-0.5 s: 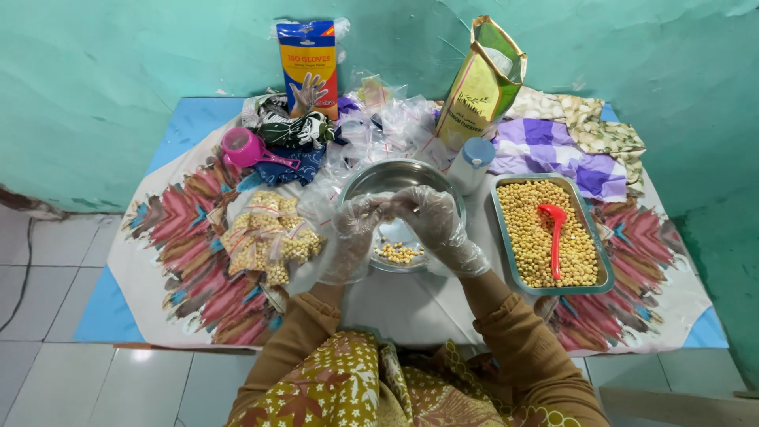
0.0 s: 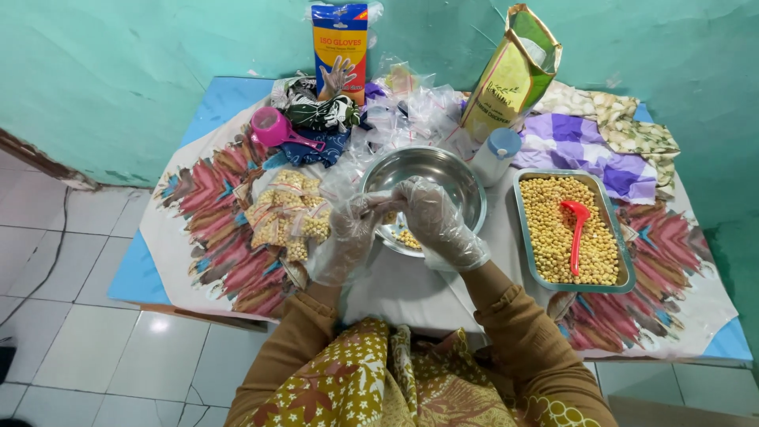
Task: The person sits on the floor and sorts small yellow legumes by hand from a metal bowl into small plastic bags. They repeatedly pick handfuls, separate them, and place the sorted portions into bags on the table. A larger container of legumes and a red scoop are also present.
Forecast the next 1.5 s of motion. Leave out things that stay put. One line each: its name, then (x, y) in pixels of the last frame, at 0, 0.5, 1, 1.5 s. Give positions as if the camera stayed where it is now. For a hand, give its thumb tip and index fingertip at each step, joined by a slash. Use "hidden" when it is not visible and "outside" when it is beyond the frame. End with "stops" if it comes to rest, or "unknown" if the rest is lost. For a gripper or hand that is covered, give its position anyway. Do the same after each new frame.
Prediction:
small clear plastic bag of legumes: (388, 210) (319, 213) (280, 208) (292, 192)
left hand: (385, 203)/(393, 197) (320, 203)/(321, 201) (285, 212)/(264, 205) (303, 191)/(300, 182)
right hand: (389, 204)/(395, 204) (322, 212)/(325, 207) (285, 200)/(291, 198) (296, 197)/(305, 196)

